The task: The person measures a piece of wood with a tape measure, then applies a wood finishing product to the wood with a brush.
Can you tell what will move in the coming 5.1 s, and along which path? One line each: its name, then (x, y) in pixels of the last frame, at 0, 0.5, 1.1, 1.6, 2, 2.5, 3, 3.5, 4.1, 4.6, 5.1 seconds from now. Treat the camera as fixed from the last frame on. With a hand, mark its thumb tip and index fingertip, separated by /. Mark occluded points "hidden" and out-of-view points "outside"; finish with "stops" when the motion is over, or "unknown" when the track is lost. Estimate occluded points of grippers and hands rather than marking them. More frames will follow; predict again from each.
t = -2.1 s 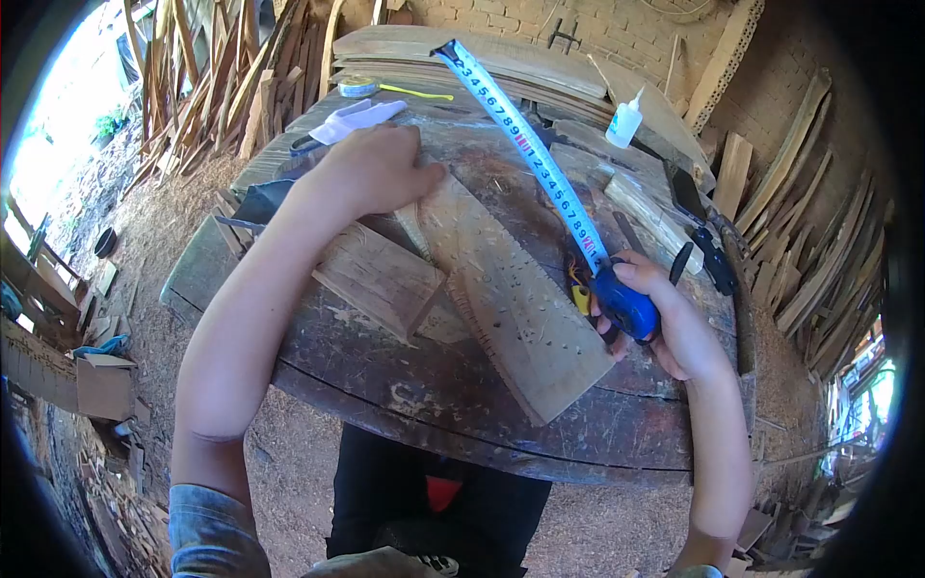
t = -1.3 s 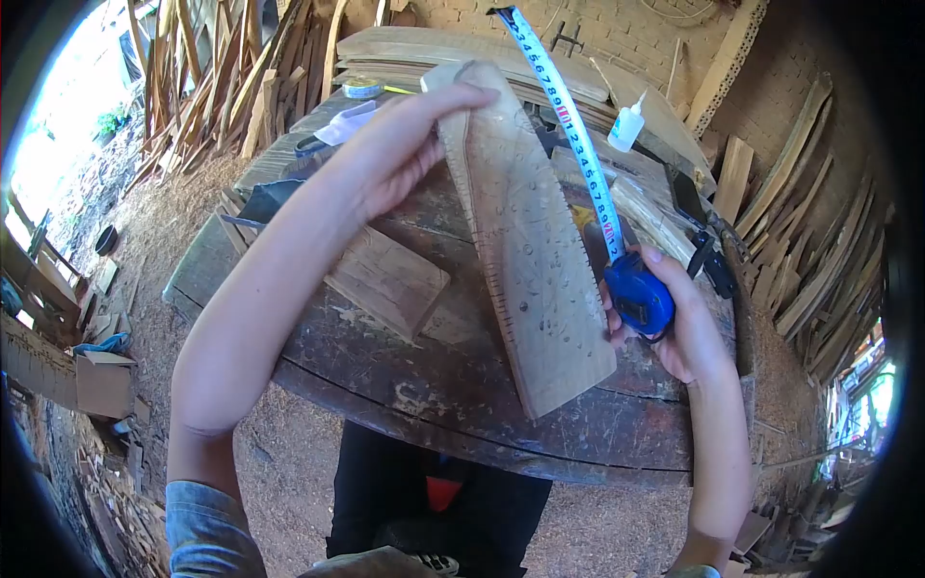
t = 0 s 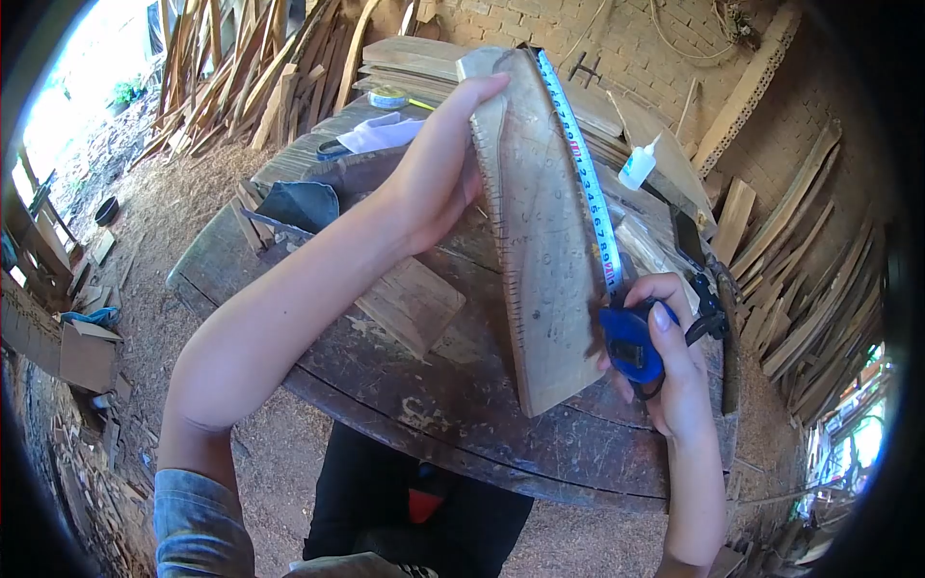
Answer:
long wooden board with notched edges: (542, 228) (524, 234) (490, 199) (460, 159) (476, 169) (462, 169) (449, 156) (448, 136) stops
blue tape measure: (634, 344) (620, 355) (624, 343) (617, 339) (620, 330) (625, 331) (624, 331) (619, 336) (613, 343) (615, 332) (612, 334)
left hand: (498, 78)/(550, 107) (510, 87)/(544, 104) (475, 70)/(484, 69) (419, 20)/(441, 10) outside outside outside (377, 0)/outside (372, 1)/outside stops
right hand: (658, 303)/(630, 302) (636, 317)/(617, 318) (610, 335)/(610, 303) (608, 312)/(601, 317) (612, 311)/(604, 312) (615, 320)/(606, 315) (618, 325)/(606, 313) (610, 323)/(601, 318) (599, 328)/(596, 321) (582, 351)/(600, 300) (585, 359)/(596, 309)

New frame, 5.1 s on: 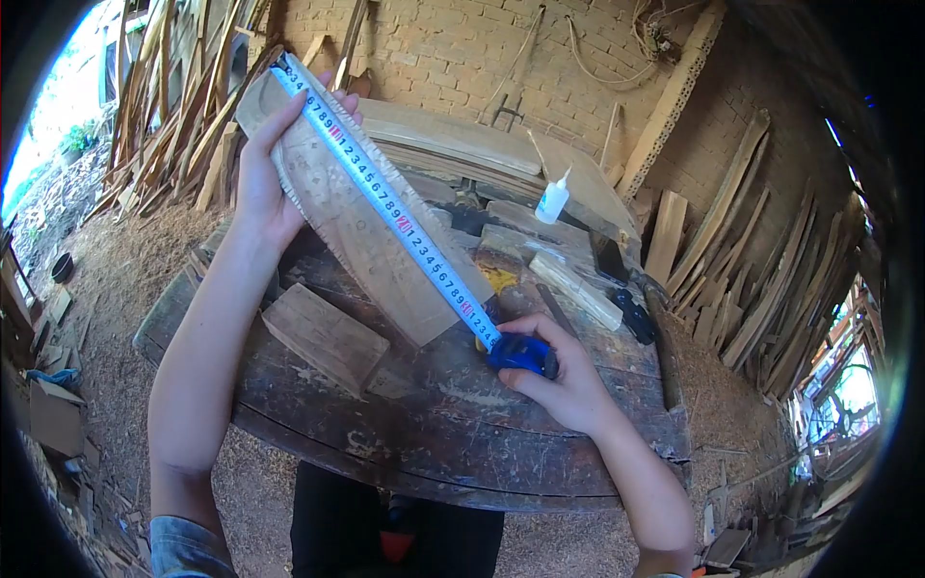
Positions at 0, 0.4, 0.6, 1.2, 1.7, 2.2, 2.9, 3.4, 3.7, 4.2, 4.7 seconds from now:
long wooden board with notched edges: (361, 210) (355, 212) (358, 211) (354, 206) (355, 209) (356, 209) (349, 224) (348, 226) (348, 222) (341, 222) (348, 222)
left hand: (297, 95)/(331, 79) (276, 88)/(332, 78) (272, 86)/(335, 77) (239, 93)/(328, 75) (239, 92)/(326, 75) (237, 94)/(324, 74) (241, 100)/(311, 82) (247, 100)/(315, 80) (245, 103)/(317, 78) (247, 94)/(299, 81) (244, 102)/(313, 80)

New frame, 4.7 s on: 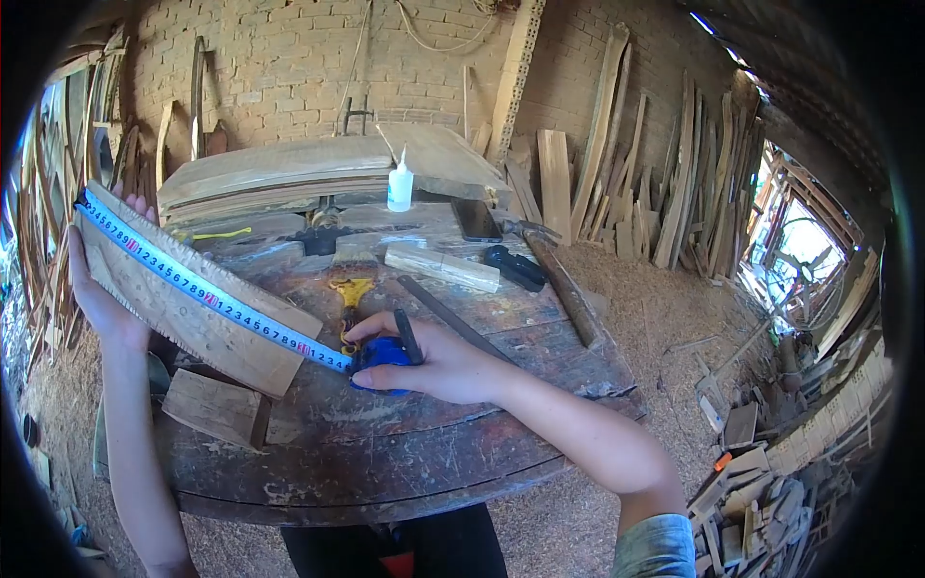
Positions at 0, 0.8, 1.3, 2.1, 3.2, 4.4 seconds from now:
left hand: (79, 233)/(121, 186) (83, 230)/(119, 181) (93, 230)/(115, 205) (99, 210)/(135, 157) (99, 224)/(125, 204) (105, 224)/(136, 205)
right hand: (361, 384)/(351, 338) (360, 384)/(354, 351) (362, 385)/(357, 353) (362, 388)/(360, 356) (363, 371)/(367, 326) (363, 385)/(364, 359)

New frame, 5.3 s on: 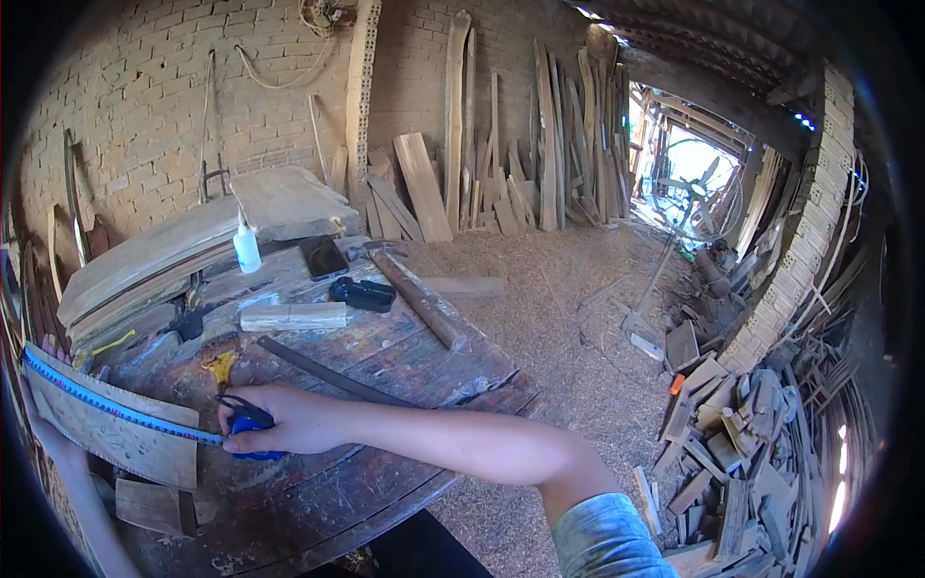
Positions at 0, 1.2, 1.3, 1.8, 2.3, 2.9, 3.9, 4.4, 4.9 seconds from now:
long wooden board with notched edges: (107, 419) (111, 425) (110, 420) (106, 421) (99, 424) (96, 410) (65, 398) stops
blue tape measure: (254, 432) (254, 432) (254, 432) (248, 433) (243, 446) stops
right hand: (232, 451)/(232, 433) (237, 454)/(234, 435) (237, 456)/(235, 436) (240, 458)/(233, 428) (245, 470)/(234, 433) (256, 471)/(234, 427) (237, 466)/(218, 430) (237, 471)/(218, 431) (243, 463)/(226, 427)

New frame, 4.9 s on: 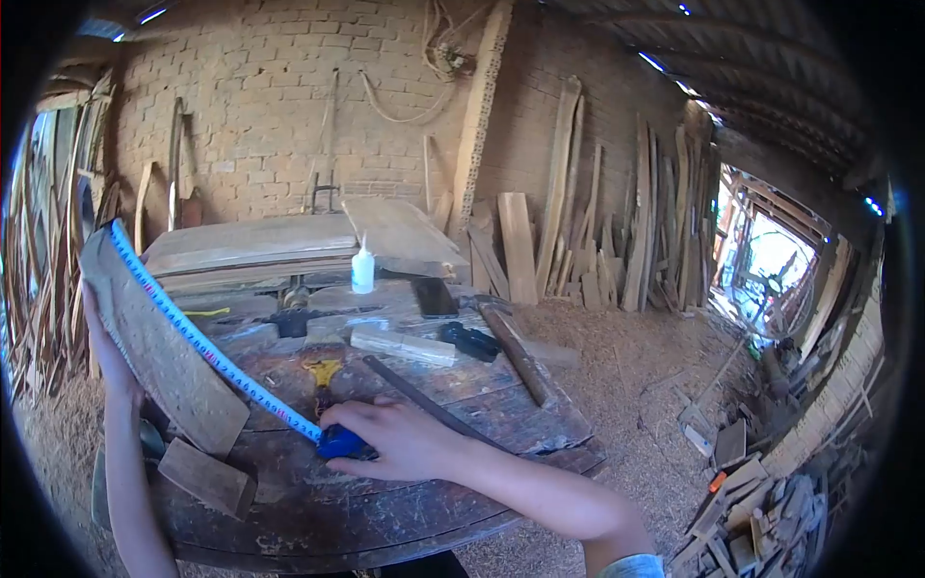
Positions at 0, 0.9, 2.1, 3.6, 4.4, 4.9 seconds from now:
long wooden board with notched edges: (159, 347) (156, 356) hidden (156, 381) (174, 371) (175, 369)
blue tape measure: (344, 444) (347, 442) (344, 444) (324, 459) (330, 452) (332, 449)
left hand: (89, 280)/(138, 257) (87, 299)/(114, 285) unknown
right hand: (339, 461)/(331, 426) (351, 467)/(341, 426) (341, 464)/(334, 426) (325, 476)/(317, 441) (331, 471)/(313, 428) (334, 470)/(310, 422)

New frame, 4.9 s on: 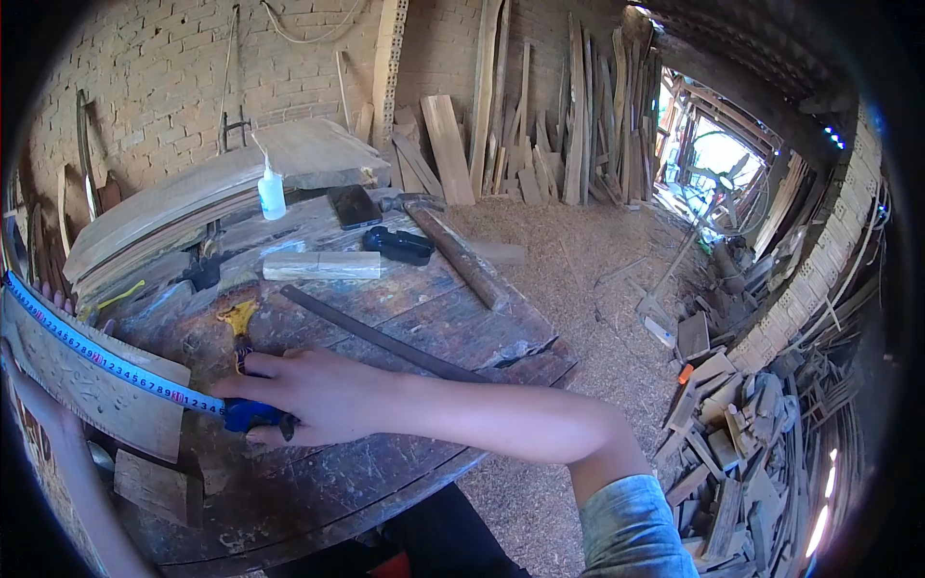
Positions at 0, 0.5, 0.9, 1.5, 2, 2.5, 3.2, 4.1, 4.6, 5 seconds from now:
blue tape measure: (252, 415) (252, 418) (249, 416) (246, 418) (249, 420) (248, 432) (243, 435) (241, 431) stops
right hand: (260, 441)/(220, 387) (262, 447)/(221, 391) (258, 446)/(221, 395) (253, 447)/(222, 401) (258, 450)/(225, 403) (259, 454)/(219, 413) (258, 460)/(216, 411) (255, 460)/(226, 406) (251, 458)/(214, 403) (247, 461)/(216, 411)

